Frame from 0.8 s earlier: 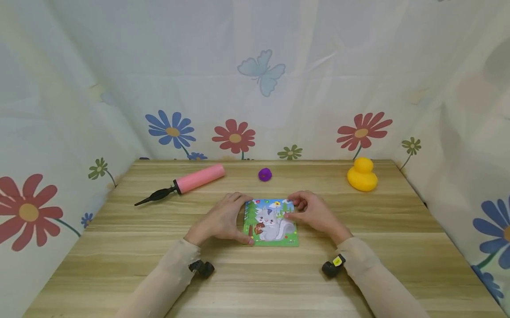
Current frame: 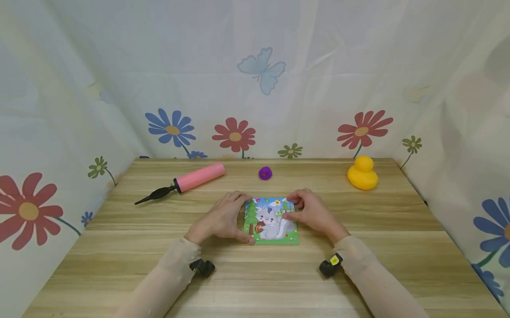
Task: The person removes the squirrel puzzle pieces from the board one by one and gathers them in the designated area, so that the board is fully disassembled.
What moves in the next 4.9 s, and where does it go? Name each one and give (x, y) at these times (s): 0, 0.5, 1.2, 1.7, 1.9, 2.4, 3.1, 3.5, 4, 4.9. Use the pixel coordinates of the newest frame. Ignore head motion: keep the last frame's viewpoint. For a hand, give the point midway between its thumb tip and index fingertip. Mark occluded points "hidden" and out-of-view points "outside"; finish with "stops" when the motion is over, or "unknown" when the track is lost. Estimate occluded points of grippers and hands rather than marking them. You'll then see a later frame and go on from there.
blue sky and trees corner puzzle piece: (286, 204) (285, 204) (284, 204) (284, 204) (284, 205) (291, 194) (342, 170) (358, 171) (362, 191) (358, 207)
right hand: (279, 207) (280, 206) (282, 204) (282, 205) (282, 205) (289, 194) (339, 171) (356, 171) (360, 189) (353, 205)

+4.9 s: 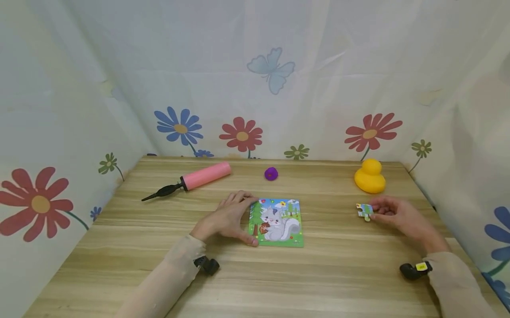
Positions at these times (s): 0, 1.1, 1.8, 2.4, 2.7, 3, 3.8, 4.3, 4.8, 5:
right hand: (360, 208) (359, 208) (360, 207) (359, 189) (347, 179) (327, 179) (292, 203) (285, 212) (285, 217) (284, 218)

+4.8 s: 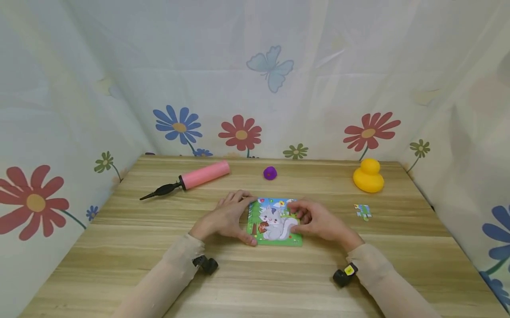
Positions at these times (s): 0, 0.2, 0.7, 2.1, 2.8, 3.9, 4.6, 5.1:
gray squirrel tail edge puzzle piece: (291, 220) (291, 220) (290, 220) (291, 218) (310, 200) (369, 194) (373, 221) (372, 231)
right hand: (283, 216) (283, 217) (282, 220) (284, 216) (303, 200) (360, 195) (365, 219) (362, 228)

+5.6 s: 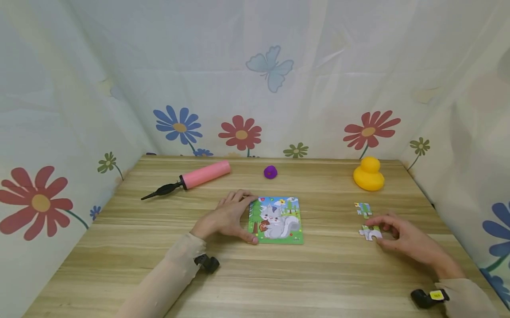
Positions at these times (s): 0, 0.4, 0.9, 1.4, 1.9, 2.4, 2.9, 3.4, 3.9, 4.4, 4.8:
right hand: (361, 230) (361, 230) (361, 230) (362, 226) (368, 208) (330, 190) (301, 197) (288, 212) (285, 223) (283, 228) (284, 228)

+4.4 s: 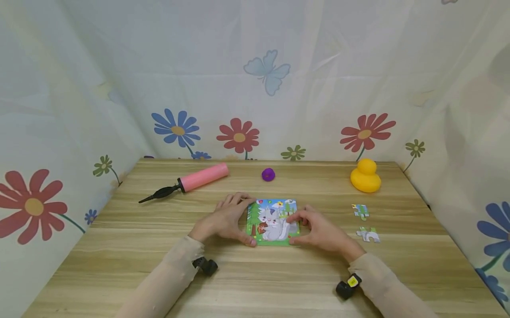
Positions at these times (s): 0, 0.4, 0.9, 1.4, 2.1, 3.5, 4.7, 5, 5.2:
green and gray corner puzzle piece: (290, 232) (289, 231) (290, 231) (290, 229) (292, 224) (366, 230) (379, 256) stops
right hand: (282, 230) (282, 229) (282, 230) (283, 228) (288, 220) (358, 227) (368, 248) stops

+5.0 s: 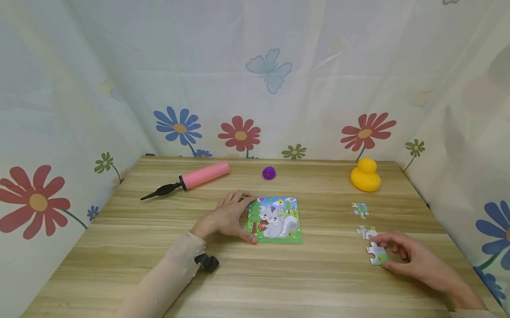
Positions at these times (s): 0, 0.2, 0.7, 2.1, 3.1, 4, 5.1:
right hand: (367, 248) (367, 248) (367, 247) (339, 200) (283, 188) (272, 205) (270, 207)

